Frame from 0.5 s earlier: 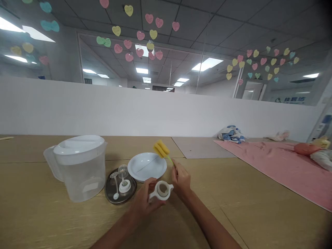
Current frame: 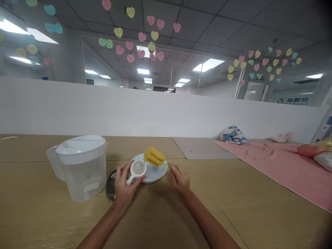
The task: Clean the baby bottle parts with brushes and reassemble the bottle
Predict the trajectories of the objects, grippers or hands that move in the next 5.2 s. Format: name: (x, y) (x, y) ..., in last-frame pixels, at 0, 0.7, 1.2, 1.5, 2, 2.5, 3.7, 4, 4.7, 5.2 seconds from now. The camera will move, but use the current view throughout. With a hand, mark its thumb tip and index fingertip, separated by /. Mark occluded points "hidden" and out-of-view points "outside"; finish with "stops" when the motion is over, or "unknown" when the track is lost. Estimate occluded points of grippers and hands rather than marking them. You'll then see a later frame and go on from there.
baby bottle with white handles: (137, 170) (130, 168) (130, 168) (132, 168) (141, 171) (142, 172) (155, 187) (150, 188) (150, 191) (150, 191)
yellow sponge brush with green handle: (160, 160) (156, 167) (155, 167) (155, 167) (154, 171) (156, 171) (170, 164) (169, 164) (167, 164) (169, 181)
thin wire straw brush: (156, 160) (156, 160) (156, 160) (156, 160) (156, 160) (156, 160) (156, 160) (156, 160) (156, 160) (147, 164)
left hand: (142, 174)/(134, 163) (133, 173)/(136, 161) (135, 172)/(136, 160) (137, 172)/(137, 160) (140, 173)/(146, 164) (140, 173)/(148, 164) (159, 196)/(155, 178) (152, 193)/(149, 172) (124, 173)/(123, 177) (125, 173)/(121, 181)
right hand: (173, 171)/(168, 164) (172, 171)/(162, 168) (169, 172)/(160, 169) (168, 172)/(159, 169) (162, 175)/(156, 172) (161, 176)/(155, 173) (180, 176)/(175, 172) (177, 175)/(174, 171) (174, 171)/(172, 169) (162, 161)/(159, 160)

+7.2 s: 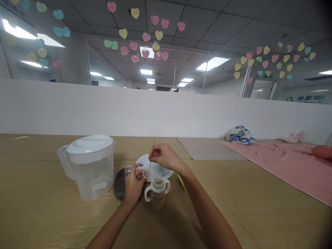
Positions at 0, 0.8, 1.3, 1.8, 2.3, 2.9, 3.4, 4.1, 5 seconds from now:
thin wire straw brush: (151, 156) (153, 158) (152, 159) (149, 163) hidden hidden hidden hidden (152, 157)
left hand: (148, 173)/(143, 167) (149, 173)/(147, 170) (149, 173)/(150, 171) (149, 174)/(151, 172) (150, 174)/(150, 174) (147, 175)/(148, 177) (149, 173)/(149, 172) (149, 173)/(149, 171) (150, 172)/(152, 173)
right hand: (151, 159)/(150, 159) (154, 161)/(149, 162) (156, 158)/(149, 160) (154, 166)/(148, 166) (139, 153)/(146, 169) (143, 167)/(143, 172) (140, 159)/(144, 171) (145, 171)/(145, 164) (156, 141)/(154, 146)

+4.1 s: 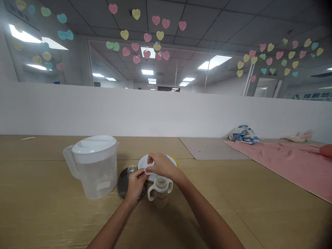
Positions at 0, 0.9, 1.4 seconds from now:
thin wire straw brush: hidden (155, 158) (162, 152)
right hand: (148, 170)/(148, 164) (158, 141)/(157, 146) (172, 131)/(172, 133)

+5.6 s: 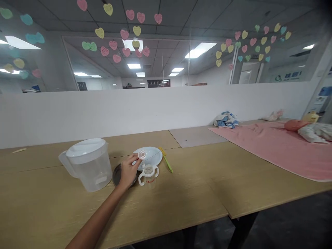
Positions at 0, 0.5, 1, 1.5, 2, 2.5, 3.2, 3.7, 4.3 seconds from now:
clear nipple with weighted straw: (142, 155) (143, 155) (143, 156) (147, 166) (147, 167) hidden hidden hidden (146, 164)
white screw collar ring: hidden (124, 176) (124, 176) (130, 173) (136, 170) (141, 167) (144, 169) stops
left hand: (142, 158)/(144, 157) (143, 157)/(146, 160) (143, 158)/(146, 157) (141, 169)/(144, 163) (128, 171)/(131, 167) (134, 173)/(137, 168) (137, 173)/(140, 175) (137, 170)/(142, 168) (150, 173)/(143, 158)

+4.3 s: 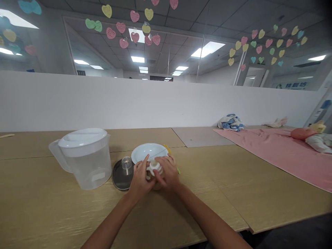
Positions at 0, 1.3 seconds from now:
left hand: (156, 174)/(150, 156) (160, 176)/(155, 161)
right hand: (155, 172)/(154, 162) (162, 167)/(164, 153)

